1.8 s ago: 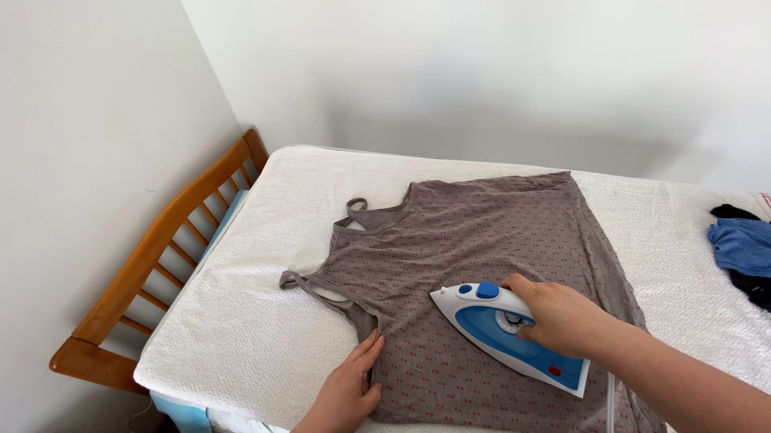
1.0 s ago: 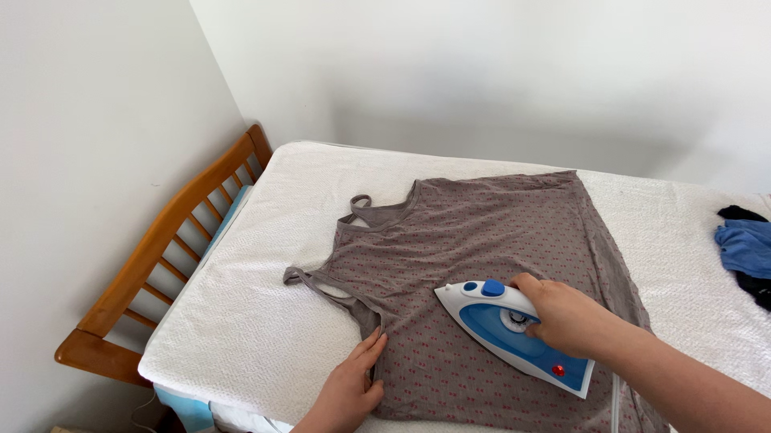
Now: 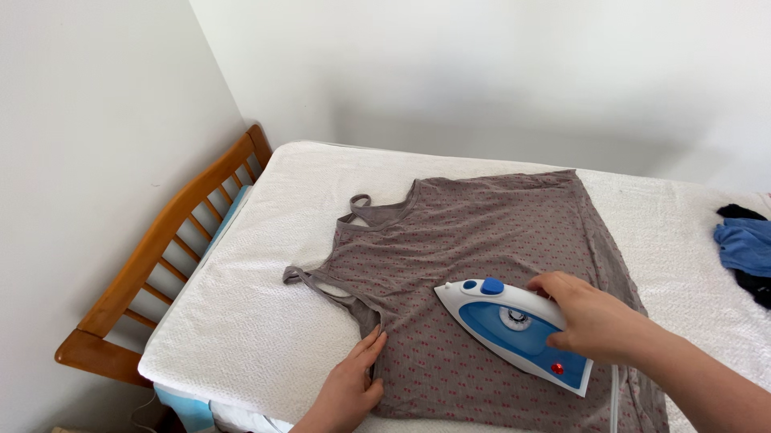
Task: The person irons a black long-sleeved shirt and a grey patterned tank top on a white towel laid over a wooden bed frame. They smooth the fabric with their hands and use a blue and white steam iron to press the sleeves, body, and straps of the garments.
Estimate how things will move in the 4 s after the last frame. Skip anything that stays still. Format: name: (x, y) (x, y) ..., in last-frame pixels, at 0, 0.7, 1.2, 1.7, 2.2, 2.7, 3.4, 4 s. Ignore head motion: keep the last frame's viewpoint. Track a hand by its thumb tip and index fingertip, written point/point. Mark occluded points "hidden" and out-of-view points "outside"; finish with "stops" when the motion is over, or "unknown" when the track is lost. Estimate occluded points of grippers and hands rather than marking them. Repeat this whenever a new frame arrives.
blue and white steam iron: (518, 333) (519, 333) (517, 367) (505, 319) (510, 398) (632, 338) (523, 310) (475, 309)
grey patterned tank top: (492, 265) (492, 265) (492, 265) (492, 265) (492, 265) (492, 265) (493, 244) (474, 241)
left hand: (377, 385)/(385, 336) (379, 376)/(389, 324) (377, 390)/(384, 333) (374, 388)/(381, 332) (377, 383)/(378, 333) (379, 377)/(373, 324) (312, 279)/(307, 269) (293, 278)/(294, 273)
right hand: (548, 346)/(531, 287) (521, 336)/(520, 292) (494, 359)/(517, 338) (481, 301)/(507, 293) (504, 394)/(523, 374) (606, 301)/(637, 314) (498, 279)/(526, 280) (447, 292)/(473, 285)

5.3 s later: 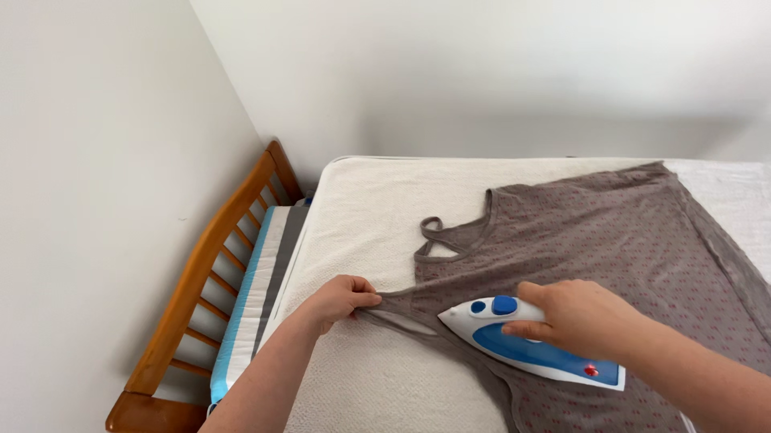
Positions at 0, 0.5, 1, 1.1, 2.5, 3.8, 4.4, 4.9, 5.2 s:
blue and white steam iron: (532, 343) (496, 310) (485, 309) (486, 310) (448, 310) (486, 351) (457, 347) (436, 347) (427, 341)
grey patterned tank top: (602, 274) (567, 260) (561, 259) (563, 260) (552, 264) (554, 269) (549, 271) stops
left hand: (380, 298)/(376, 303) (355, 281)/(353, 287) (357, 303)/(355, 301) (356, 305)/(358, 303) (352, 305)/(352, 297) (349, 304)/(345, 300) stops
right hand: (507, 330)/(532, 314) (468, 293)/(499, 284) (459, 297)/(487, 282) (461, 299)/(484, 282) (419, 303)/(442, 282) (464, 341)/(491, 325) (428, 334)/(460, 318) (408, 333)/(440, 321) (396, 329)/(433, 321)

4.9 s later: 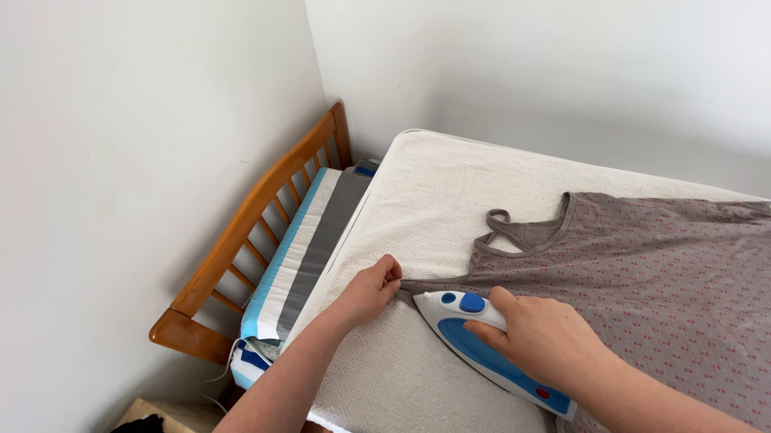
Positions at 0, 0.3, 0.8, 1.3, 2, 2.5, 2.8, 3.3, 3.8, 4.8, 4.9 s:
blue and white steam iron: (494, 349) (485, 341) (472, 334) (505, 352) (568, 377) (500, 347) (481, 334) (686, 418) (677, 420) outside outside
grey patterned tank top: (644, 301) (641, 300) (642, 300) (642, 300) (649, 298) (643, 301) (653, 310) (653, 310) (674, 323) (710, 341) (721, 350)
left hand: (399, 283)/(399, 281) (398, 280)/(399, 280) (366, 263)/(374, 262) (368, 261)/(373, 259) (397, 289)/(391, 292) (395, 280)/(389, 283) (379, 264)/(377, 273) (424, 323)/(416, 321) outside (495, 432)/(488, 429) (488, 432)/(484, 426)
right hand: (467, 329)/(500, 324) (456, 321)/(494, 322) (441, 314)/(477, 310) (476, 327)/(509, 323) (549, 359)/(583, 358) (473, 329)/(503, 320) (448, 316)/(483, 309) (653, 384)/(692, 388) (653, 379)/(685, 378) outside/(643, 407) outside/(639, 427)

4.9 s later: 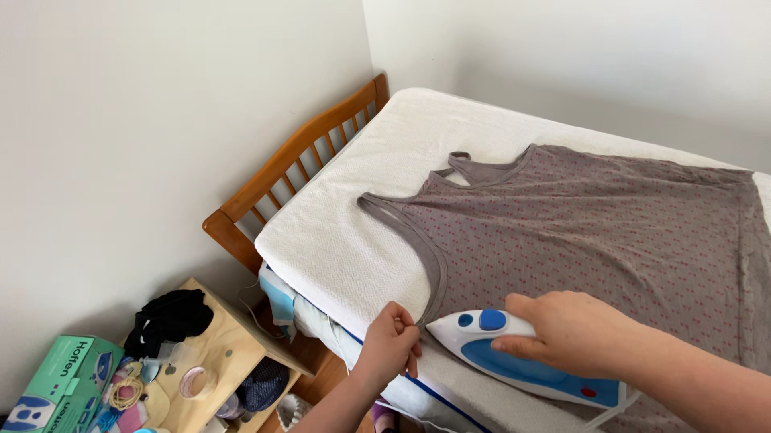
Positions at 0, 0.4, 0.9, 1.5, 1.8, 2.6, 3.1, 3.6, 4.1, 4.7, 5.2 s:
blue and white steam iron: (528, 357) (516, 356) (516, 355) (645, 383) outside outside outside outside outside (719, 373) (701, 313)
grey patterned tank top: (584, 262) (598, 276) (598, 276) (598, 276) (598, 276) (598, 276) (594, 295) (583, 288) (577, 285) stops
left hand: (412, 331)/(410, 326) (392, 309)/(384, 280) (386, 310)/(383, 284) (419, 322)/(409, 290) (481, 378)/(487, 330) (529, 422)/(537, 371) outside outside outside (594, 394)/(574, 321) (569, 383)/(553, 320)
right hand: (498, 347)/(516, 324) (487, 343)/(511, 322) (482, 346)/(508, 331) (612, 366)/(635, 364) (659, 417)/(699, 417) outside outside outside outside (690, 318)/(715, 327) (681, 261)/(707, 280)

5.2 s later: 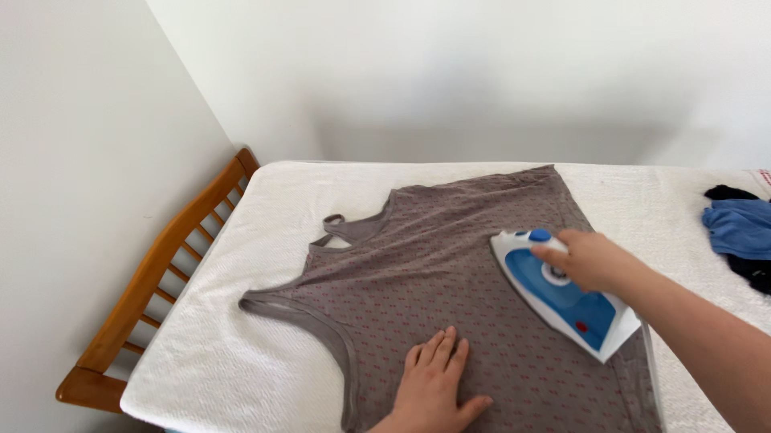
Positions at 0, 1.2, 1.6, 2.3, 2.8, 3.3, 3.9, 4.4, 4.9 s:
blue and white steam iron: (561, 291) (484, 300) (448, 284) (388, 269) (371, 271) (363, 264) (370, 264) (379, 264) (365, 266)
grey patterned tank top: (458, 301) (468, 253) (469, 234) (463, 243) (444, 238) (437, 232) (455, 227) (461, 240) (456, 244)
left hand: (483, 401)/(456, 340) (389, 220)/(386, 218) (390, 218)/(389, 217) (314, 241)/(319, 235) (300, 249)/(296, 248) (296, 244)/(275, 241) (305, 226)/(304, 219) (309, 217)/(313, 223) (302, 217)/(314, 211)
right hand: (532, 252)/(558, 260) (460, 285)/(486, 287) (421, 272)/(449, 269) (359, 257)/(389, 247) (344, 262)/(372, 247) (334, 249)/(367, 243) (336, 250)/(370, 246) (346, 244)/(379, 234) (338, 248)/(373, 250)

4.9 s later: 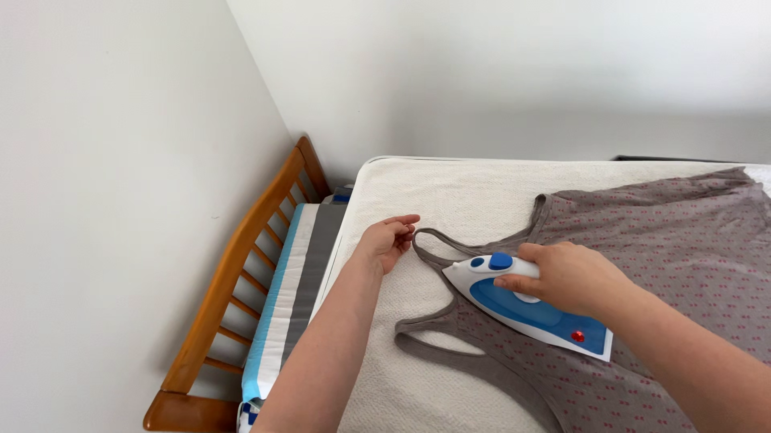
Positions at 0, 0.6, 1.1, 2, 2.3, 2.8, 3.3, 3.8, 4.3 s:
blue and white steam iron: (530, 304) (521, 302) (522, 303) (522, 305) (526, 308) (581, 306) (514, 296) (489, 286) (470, 275)
grey patterned tank top: (657, 279) (643, 281) (648, 282) (646, 282) (640, 281) (622, 229) (640, 273) (633, 278) (622, 282)
left hand: (406, 229)/(417, 221) (422, 258)/(425, 252) (436, 255)/(422, 257) (434, 255)/(423, 254) (424, 256)/(413, 250) (422, 250)/(408, 243) (428, 241)/(412, 239) (420, 212)/(415, 225) (397, 198)/(398, 213)
right hand: (496, 283)/(529, 280) (487, 279)/(523, 275) (488, 280)/(523, 278) (490, 283)/(524, 280) (496, 280)/(530, 281) (547, 272)/(581, 281) (485, 274)/(522, 275) (460, 262)/(498, 259) (439, 254)/(476, 249)

